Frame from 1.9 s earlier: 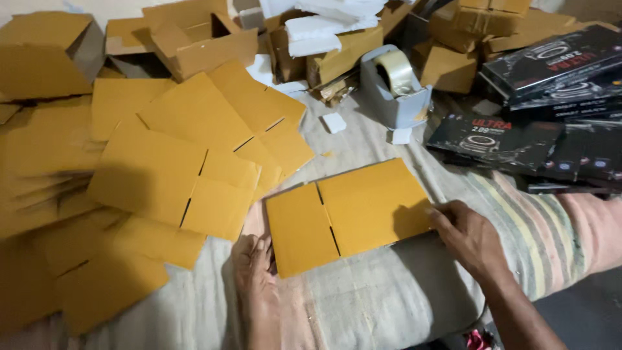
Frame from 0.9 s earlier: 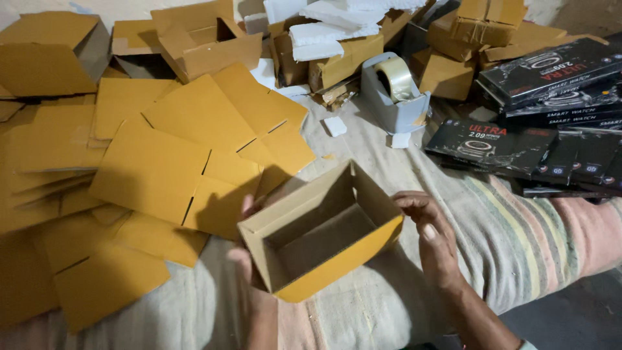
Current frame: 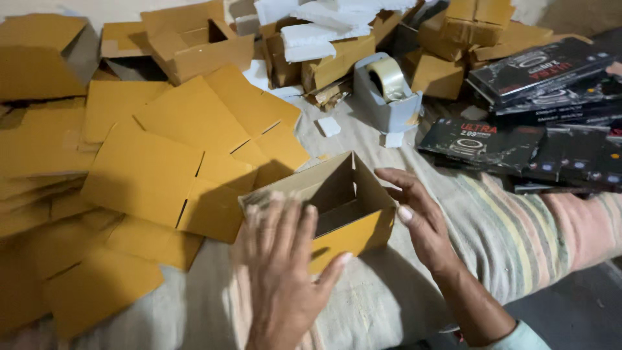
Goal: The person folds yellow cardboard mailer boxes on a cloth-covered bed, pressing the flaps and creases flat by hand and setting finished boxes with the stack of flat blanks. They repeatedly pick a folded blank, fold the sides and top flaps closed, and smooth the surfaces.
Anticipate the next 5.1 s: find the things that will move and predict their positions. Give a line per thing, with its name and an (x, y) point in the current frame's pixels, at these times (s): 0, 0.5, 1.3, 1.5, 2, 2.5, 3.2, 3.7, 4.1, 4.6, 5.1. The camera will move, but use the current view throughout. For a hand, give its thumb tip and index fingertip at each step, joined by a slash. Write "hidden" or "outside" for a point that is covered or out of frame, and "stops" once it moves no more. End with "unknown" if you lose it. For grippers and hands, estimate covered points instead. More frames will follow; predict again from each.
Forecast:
yellow cardboard mailer box: (323, 216) (320, 218) (317, 223) (335, 222) (342, 226) (341, 217) (333, 216) (335, 223) stops
left hand: (344, 256)/(309, 213) (331, 231)/(321, 226) (265, 257)/(239, 211) (287, 252)/(264, 201) (309, 262)/(301, 229) (301, 247)/(302, 222) (298, 229)/(259, 193) (295, 229)/(275, 204) (286, 226)/(283, 202) (281, 226)/(271, 202) (337, 209)/(323, 180)
right hand: (400, 210)/(383, 175) (383, 232)/(385, 189) (369, 244)/(354, 225) (382, 246)/(365, 227) (394, 262)/(369, 232) (399, 234)/(377, 223) (383, 209)/(389, 158) (382, 189)/(375, 172) (367, 203)/(381, 169) (288, 236)/(284, 195) (342, 203)/(346, 167)

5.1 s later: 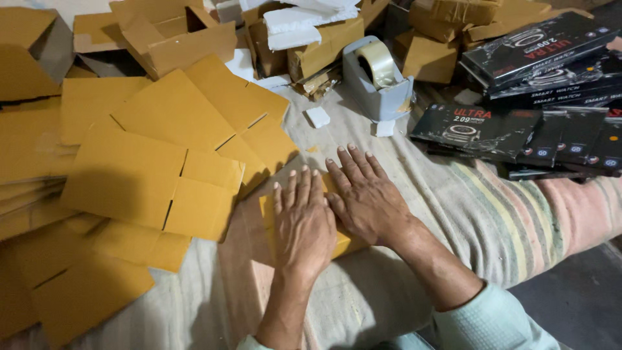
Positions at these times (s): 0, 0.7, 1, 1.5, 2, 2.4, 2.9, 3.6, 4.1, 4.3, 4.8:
left hand: (325, 204)/(310, 174) (321, 194)/(311, 175) (284, 200)/(275, 194) (311, 187)/(304, 191) (290, 191)/(287, 190) (296, 190)/(292, 194) (298, 189)/(292, 195) (294, 187)/(290, 189) (322, 265)/(298, 211) (310, 268)/(283, 217) (307, 271)/(277, 223)
right hand: (330, 197)/(333, 159) (334, 198)/(335, 165) (333, 201)/(335, 166) (337, 198)/(336, 165) (293, 198)/(300, 186) (332, 180)/(348, 177) (339, 182)/(346, 173) (316, 252)/(315, 178) (353, 232)/(330, 179) (365, 238)/(346, 179) (368, 228)/(351, 189)

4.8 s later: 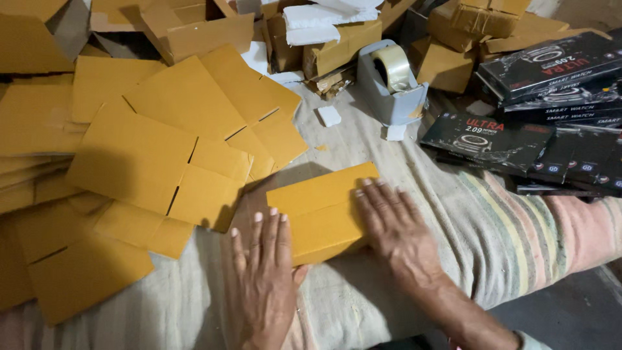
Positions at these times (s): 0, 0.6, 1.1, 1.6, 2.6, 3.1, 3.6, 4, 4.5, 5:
yellow cardboard mailer box: (327, 214) (328, 213) (331, 220) (343, 230) (345, 238) stops
left hand: (310, 268)/(283, 217) (327, 261)/(301, 214) (296, 239)/(295, 209) (328, 213)/(325, 189) (318, 200)/(310, 204) (351, 207)/(347, 206) (317, 215)/(313, 207) (315, 209)/(310, 209) (311, 208)/(307, 209) (321, 209)/(316, 208)
right hand: (374, 229)/(360, 189) (353, 243)/(352, 199) (364, 220)/(357, 204) (339, 225)/(338, 189) (372, 213)/(369, 197) (369, 214)/(371, 200) (333, 225)/(332, 201) (361, 205)/(367, 198) (343, 194)/(358, 204) (333, 204)/(343, 201)

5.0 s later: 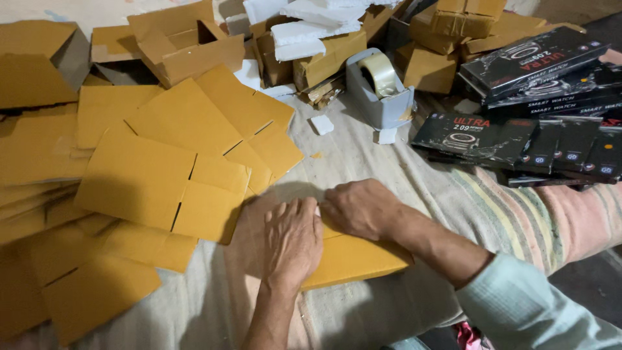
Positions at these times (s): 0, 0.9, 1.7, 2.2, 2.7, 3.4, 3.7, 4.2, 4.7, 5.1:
left hand: (316, 214)/(311, 213) (330, 287)/(303, 228) (334, 264)/(329, 220) (340, 287)/(314, 222) (330, 248)/(322, 215) (319, 203)/(294, 207) (318, 201)/(292, 206) (355, 270)/(324, 215) (337, 279)/(322, 223) (300, 256)/(295, 233)
right hand: (327, 208)/(337, 205) (380, 266)/(372, 194) (354, 257)/(340, 216) (373, 261)/(356, 212) (352, 264)/(347, 216) (341, 202)/(357, 197) (351, 265)/(367, 191) (356, 272)/(356, 203) (359, 260)/(350, 211) (375, 251)/(384, 208)

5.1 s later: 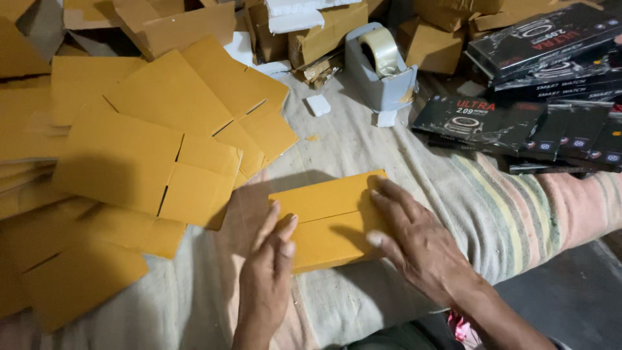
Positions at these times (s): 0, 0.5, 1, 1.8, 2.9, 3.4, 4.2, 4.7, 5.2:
left hand: (293, 242)/(288, 218) (287, 219)/(277, 191) (283, 221)/(277, 192) (275, 222)/(269, 194) (355, 191)/(356, 186) (328, 194)/(318, 187) (348, 204)/(342, 188) (303, 213)/(296, 199) (309, 210)/(306, 185)
right hand: (372, 237)/(383, 193) (356, 213)/(359, 170) (336, 221)/(345, 175) (348, 198)/(355, 157) (367, 194)/(371, 156) (372, 201)/(375, 150) (366, 202)/(364, 175) (333, 209)/(326, 178) (367, 194)/(374, 175)

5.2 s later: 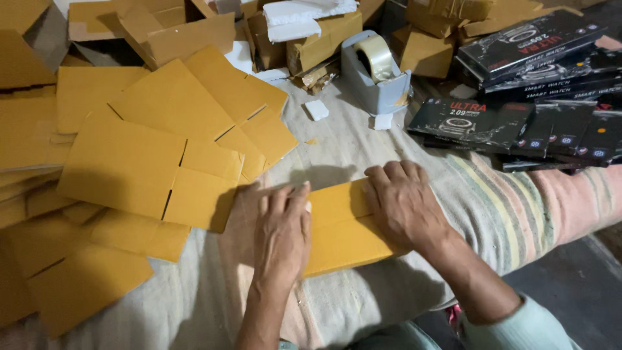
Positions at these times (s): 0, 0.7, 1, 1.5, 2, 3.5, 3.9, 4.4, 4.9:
left hand: (310, 209)/(307, 185) (312, 277)/(283, 212) (326, 251)/(320, 205) (323, 253)/(318, 206) (333, 246)/(295, 207) (318, 203)/(305, 178) (317, 197)/(306, 189) (309, 194)/(301, 185) (307, 183)/(299, 195)
right hand: (365, 192)/(372, 174) (375, 248)/(366, 180) (341, 246)/(330, 202) (352, 247)/(342, 202) (344, 240)/(366, 187) (328, 198)/(342, 175) (326, 195)/(336, 177) (333, 183)/(342, 182) (341, 175)/(357, 184)

